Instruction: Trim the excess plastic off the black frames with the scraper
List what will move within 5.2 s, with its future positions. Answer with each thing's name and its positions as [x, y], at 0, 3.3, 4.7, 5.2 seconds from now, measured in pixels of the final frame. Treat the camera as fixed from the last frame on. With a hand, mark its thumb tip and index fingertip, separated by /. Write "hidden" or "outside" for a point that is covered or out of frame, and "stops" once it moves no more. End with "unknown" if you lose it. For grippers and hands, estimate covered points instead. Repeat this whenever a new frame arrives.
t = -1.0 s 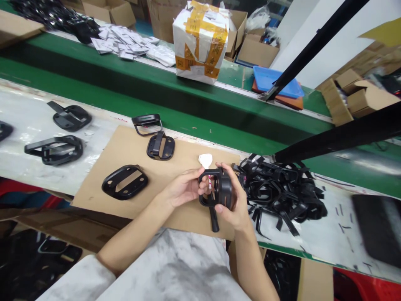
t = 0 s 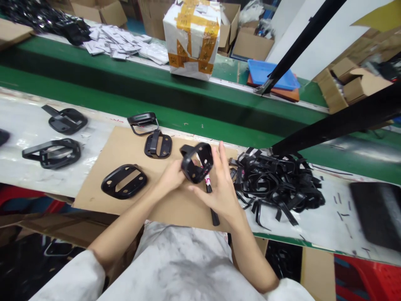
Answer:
black plastic frame with handle: [197, 162] [203, 159] [201, 152] [203, 153]
white-wrapped scraper with black handle: [209, 188] [242, 162] [225, 161] [215, 175]
left hand: [190, 162]/[191, 164] [204, 158]/[203, 159] [193, 151]/[190, 154] [194, 152]/[191, 154]
right hand: [194, 185]/[211, 150] [215, 187]/[225, 174] [222, 176]/[227, 160] [215, 192]/[217, 176]

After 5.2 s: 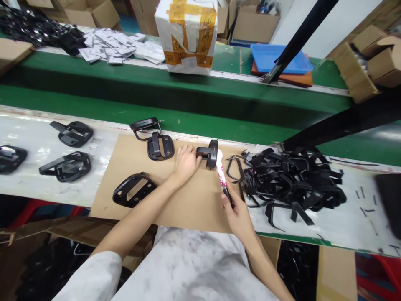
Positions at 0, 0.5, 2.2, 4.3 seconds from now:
black plastic frame with handle: [209, 154] [210, 154] [200, 164] hidden
right hand: [224, 196]/[225, 178] [223, 196]/[222, 180] [226, 198]/[227, 180] [216, 193]/[213, 187]

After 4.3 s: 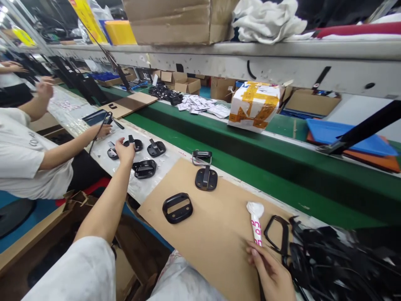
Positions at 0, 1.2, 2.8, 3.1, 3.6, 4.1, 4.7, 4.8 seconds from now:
black plastic frame with handle: [202, 157] [228, 223] [248, 229] [260, 247] [266, 259] [263, 251] stops
white-wrapped scraper with black handle: [258, 237] [265, 226] stops
black U-shaped plastic strip: [275, 233] [272, 228] [242, 238] hidden hidden hidden hidden hidden
right hand: [252, 252]/[247, 244] [275, 246]/[274, 243] [260, 254]/[250, 246] [250, 259]/[281, 228] [269, 274]/[274, 229] [255, 257]/[274, 227] [255, 265]/[276, 229] [257, 267]/[275, 229]

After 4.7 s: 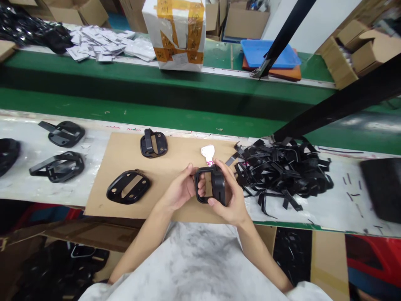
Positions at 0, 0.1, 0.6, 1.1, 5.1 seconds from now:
black plastic frame with handle: [212, 185] [211, 184] [217, 179] [206, 176] [196, 149]
white-wrapped scraper with black handle: [210, 163] [210, 163] [210, 163] [210, 163] [210, 175]
left hand: [198, 165]/[202, 179] [199, 166]/[201, 180] [206, 174]/[206, 177] [199, 183]/[201, 186] [189, 150]/[186, 151]
right hand: [207, 198]/[217, 162] [209, 198]/[216, 162] [212, 191]/[222, 157] [200, 186]/[199, 157] [213, 185]/[214, 169]

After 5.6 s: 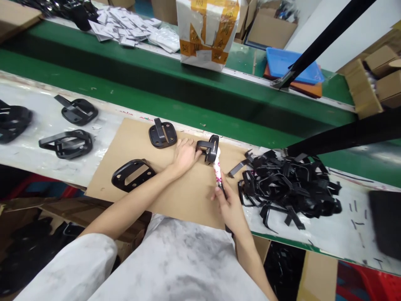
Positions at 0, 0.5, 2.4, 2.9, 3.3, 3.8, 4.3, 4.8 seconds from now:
black plastic frame with handle: [209, 149] [207, 149] [33, 108] [40, 108] stops
black plastic frame with handle: [162, 134] [162, 134] [162, 134] [162, 134] [169, 120] [198, 158] [202, 142] [206, 146]
white-wrapped scraper with black handle: [219, 176] [229, 176] hidden [215, 179] [217, 182] [225, 190] stops
black U-shaped plastic strip: [237, 168] [237, 168] [237, 168] [237, 168] [237, 168] [237, 168] [231, 167] [239, 153]
left hand: [199, 148]/[197, 149] [200, 146]/[198, 149] [28, 108]/[13, 103] [127, 124]/[137, 112] [160, 112]/[164, 113] [197, 147]/[206, 147] [203, 138]/[205, 138] [207, 140]/[207, 141]
right hand: [217, 187]/[219, 173] [224, 190]/[231, 173] unknown

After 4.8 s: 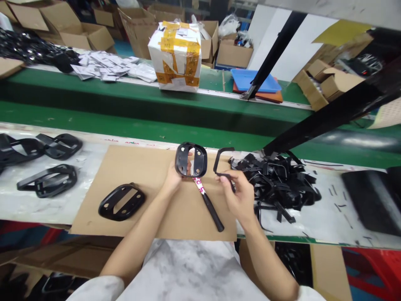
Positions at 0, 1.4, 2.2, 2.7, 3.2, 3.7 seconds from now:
black plastic frame with handle: [191, 160] [208, 188] [209, 193] [212, 189] [218, 184] [212, 182]
black U-shaped plastic strip: [221, 161] [196, 187] hidden hidden hidden hidden
left hand: [189, 155]/[190, 155] [201, 175]/[198, 173] [199, 177]/[200, 185] [198, 175]/[201, 187] [200, 196]/[202, 194] [197, 189]/[198, 189]
right hand: [221, 177]/[219, 176] [214, 205]/[222, 171] [209, 204]/[213, 168] [212, 204]/[215, 166] [225, 191]/[221, 156] [212, 187]/[218, 155]

